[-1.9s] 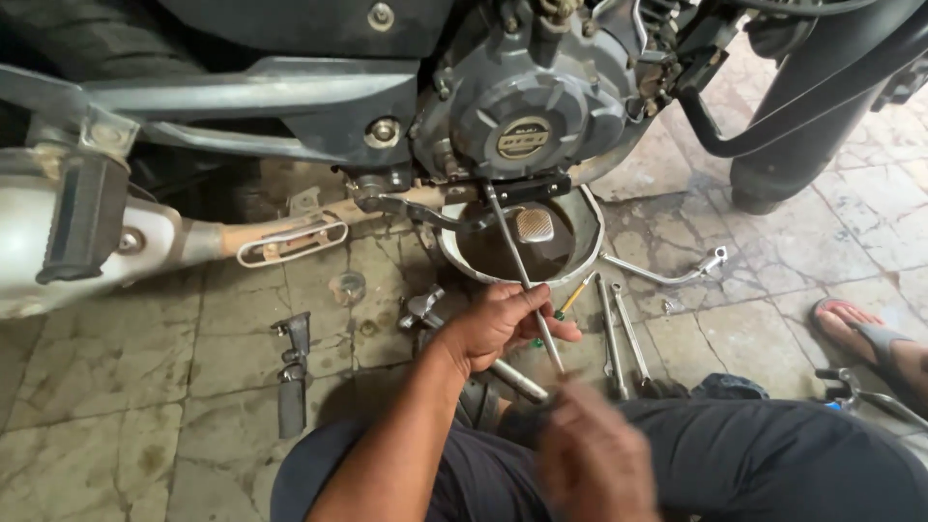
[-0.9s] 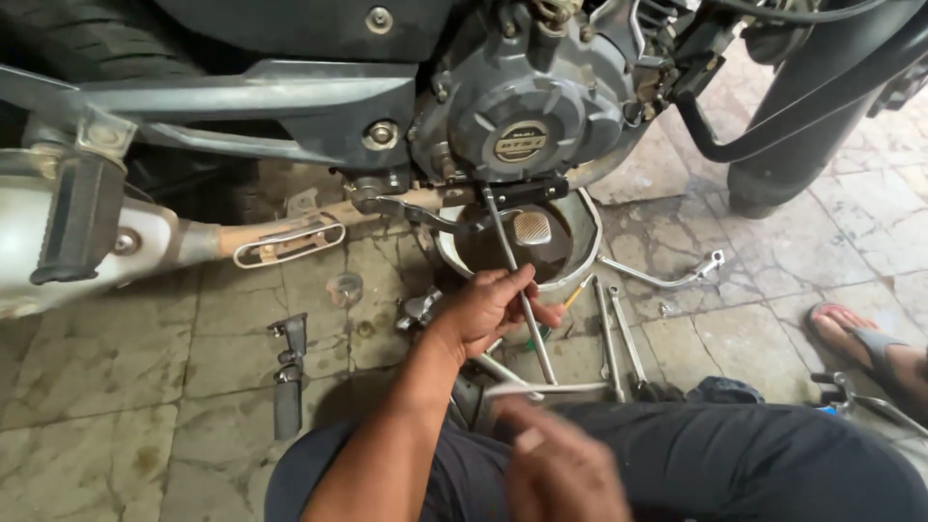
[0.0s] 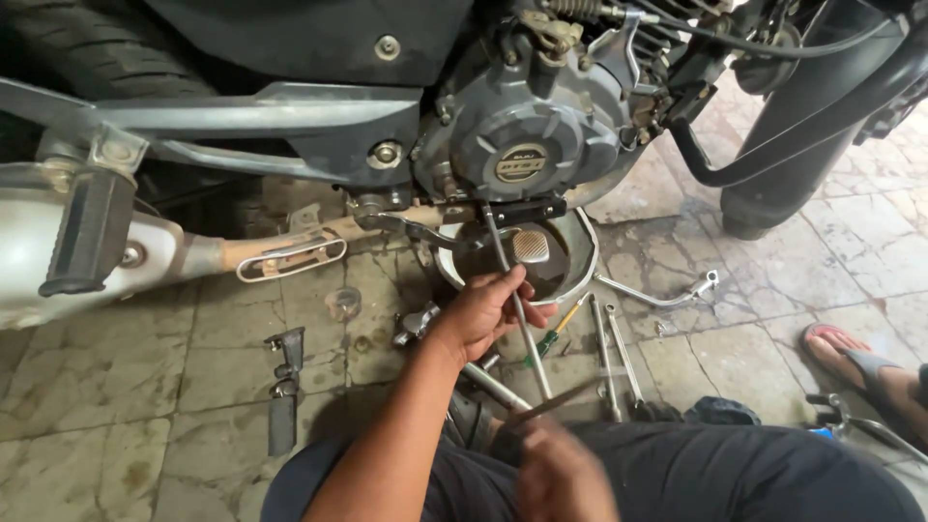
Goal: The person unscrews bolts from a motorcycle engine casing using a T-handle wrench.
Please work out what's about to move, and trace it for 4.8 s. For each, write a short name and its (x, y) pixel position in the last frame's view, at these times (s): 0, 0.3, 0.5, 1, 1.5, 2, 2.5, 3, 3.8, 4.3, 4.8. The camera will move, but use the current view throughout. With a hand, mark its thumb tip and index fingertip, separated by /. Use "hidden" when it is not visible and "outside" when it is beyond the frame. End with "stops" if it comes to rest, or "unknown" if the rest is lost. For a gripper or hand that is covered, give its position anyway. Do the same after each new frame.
steel T-handle socket wrench: (519, 304) (511, 301) (509, 301) (505, 300) (518, 292) (519, 285) (517, 285) (515, 299) (623, 295) (621, 288) (649, 283)
left hand: (520, 265)/(530, 288) (509, 260)/(522, 283) (506, 257)/(520, 280) (502, 263)/(521, 276) (514, 369)/(508, 390) (603, 353)/(569, 384) (620, 353)/(593, 374) (637, 362)/(612, 383) (723, 390)/(658, 323) (686, 370)/(638, 297) (647, 303)/(657, 332)
right hand: (537, 425)/(522, 411) (596, 409)/(581, 365) (524, 445)/(528, 391) (489, 376)/(520, 327) (517, 383)/(543, 369) (550, 371)/(527, 371) (547, 377)/(527, 377) (528, 379)/(514, 376) (629, 364)/(617, 373) (610, 356)/(628, 365) (679, 320)/(659, 335)

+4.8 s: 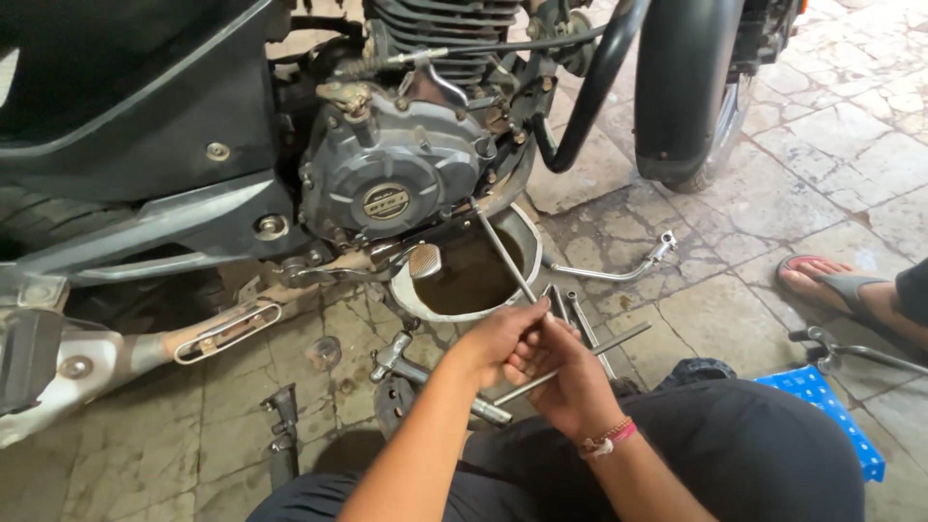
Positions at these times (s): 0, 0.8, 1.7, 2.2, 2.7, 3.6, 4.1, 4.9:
steel T-handle socket wrench: (523, 286) (527, 287) (523, 289) (504, 295) (506, 296) (511, 288) (513, 285) (504, 292)
left hand: (531, 303)/(549, 328) (540, 294)/(546, 318) (523, 277)/(530, 299) (504, 266)/(513, 287) (500, 263)/(511, 285) (536, 309)/(547, 329) (536, 298)/(545, 322) (513, 289)/(535, 309)
right hand: (552, 315)/(535, 335) (616, 382)/(579, 359) (614, 378)/(592, 340) (516, 429)/(498, 408) (558, 388)/(547, 377) (551, 343)/(519, 352) (557, 386)/(539, 392) (554, 307)/(524, 313)

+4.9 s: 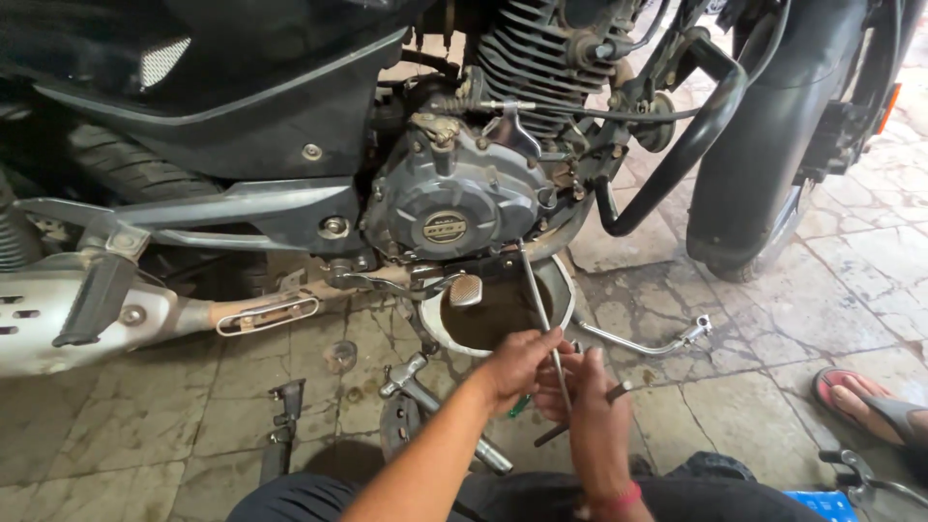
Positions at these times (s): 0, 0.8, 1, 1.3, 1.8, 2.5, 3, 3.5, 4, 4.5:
steel T-handle socket wrench: (547, 331) (546, 330) (546, 326) (552, 324) (543, 330) (543, 326) (547, 336) (593, 321) (579, 314) (573, 304)
left hand: (556, 330)/(572, 354) (551, 366)/(550, 395) (528, 352)/(540, 381) (476, 346)/(529, 368) (528, 355)/(564, 336) (548, 345)/(554, 328) (552, 353)/(559, 340) (589, 319)/(599, 315) (541, 384)/(565, 362) (667, 375)/(650, 397)
right hand: (596, 357)/(561, 356) (635, 362)/(607, 358) (600, 373)/(636, 337) (562, 379)/(566, 336) (548, 376)/(555, 344) (547, 369)/(546, 343) (550, 380)/(558, 366) (599, 371)/(597, 345) (581, 352)/(581, 319) (573, 376)/(574, 336)

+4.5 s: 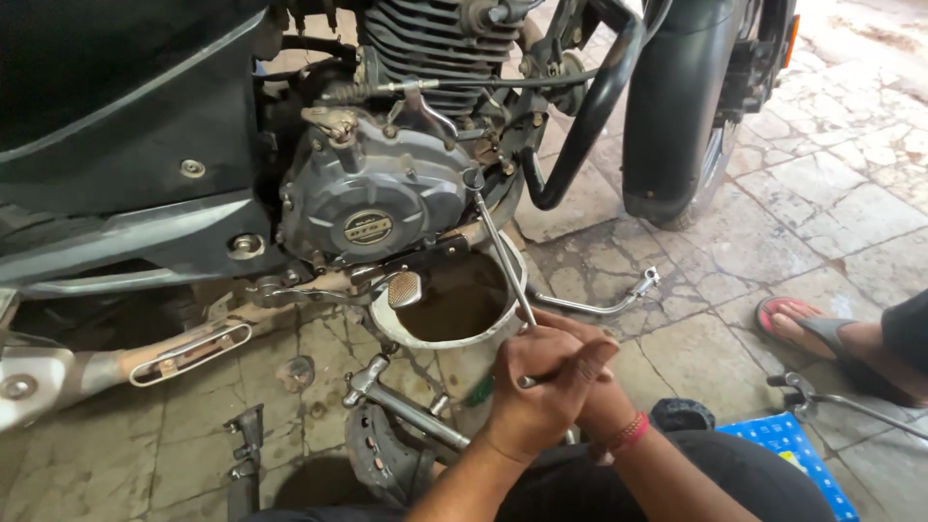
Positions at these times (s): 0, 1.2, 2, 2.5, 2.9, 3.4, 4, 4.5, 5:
steel T-handle socket wrench: (515, 284) (497, 252) (482, 243) (445, 260) (429, 243) (429, 235) (446, 225) (392, 245) (340, 245)
left hand: (610, 346)/(598, 370) (565, 344)/(549, 294) (650, 353)/(592, 313) (534, 386)/(496, 306) (485, 366)/(467, 287) (519, 287)/(487, 380) (592, 251)/(551, 296) (551, 369)/(507, 318) (443, 402)/(427, 312)
right hand: (526, 356)/(524, 315) (531, 313)/(528, 323) (527, 343)/(525, 318) (487, 349)/(470, 327) (486, 331)/(481, 316) (563, 280)/(531, 308) (473, 269)/(487, 271) (457, 337)/(468, 317) (435, 359)/(420, 336)

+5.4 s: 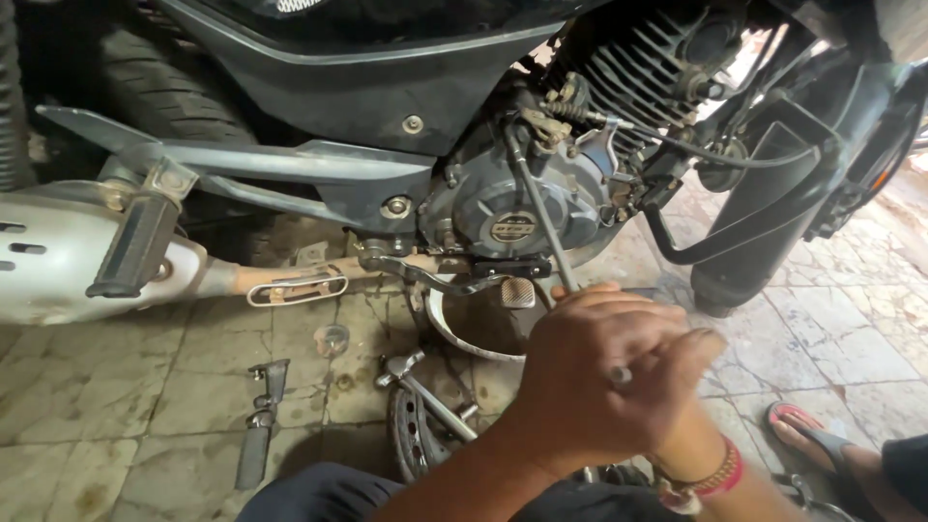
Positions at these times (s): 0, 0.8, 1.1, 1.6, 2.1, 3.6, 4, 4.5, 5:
steel T-handle socket wrench: (557, 251) (514, 319) (502, 302) (498, 286) (491, 292) (487, 306) (494, 306) (487, 302) (482, 291)
left hand: (702, 355)/(695, 337) (487, 311)/(484, 285) (498, 288)/(515, 289) (496, 283)/(523, 305) (510, 362)/(541, 380) (504, 357)/(523, 371) (509, 340)/(528, 359) (499, 323)/(517, 341) (484, 305)/(505, 324)
right hand: (614, 349)/(585, 326) (535, 411)/(518, 369) (517, 386)/(506, 346) (575, 364)/(523, 363) (567, 412)/(512, 438) (587, 467)/(576, 420) (629, 468)/(633, 416) (516, 478)/(518, 437) (533, 499)/(524, 444)

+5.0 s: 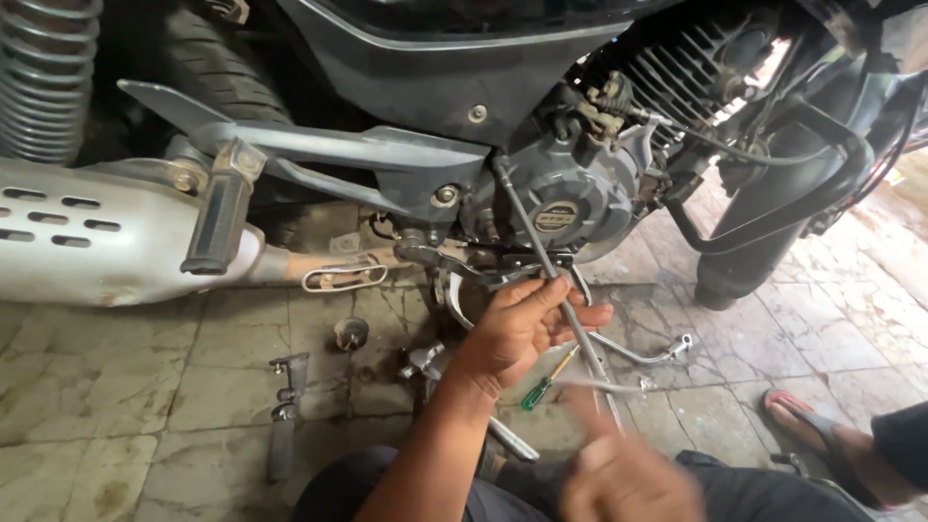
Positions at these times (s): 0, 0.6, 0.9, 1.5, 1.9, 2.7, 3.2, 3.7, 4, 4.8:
steel T-handle socket wrench: (551, 271) (565, 277) (556, 279) (552, 281) (553, 269) (560, 271) (519, 310) (512, 311) (509, 317) (516, 301)
left hand: (560, 281)/(578, 298) (571, 278)/(587, 296) (555, 273)/(570, 289) (547, 255)/(564, 273) (554, 251)/(576, 265) (606, 384)/(579, 391) (524, 301)/(528, 291) (509, 278)/(523, 299) (432, 322)/(474, 287) (581, 401)/(562, 371)
right hand: (602, 456)/(583, 412) (609, 425)/(595, 400) (685, 394)/(654, 396) (577, 428)/(566, 399) (590, 341)/(586, 325) (641, 323)/(561, 296) (529, 390)/(532, 339) (507, 396)/(528, 331) (496, 423)/(523, 321) (494, 429)/(498, 417)

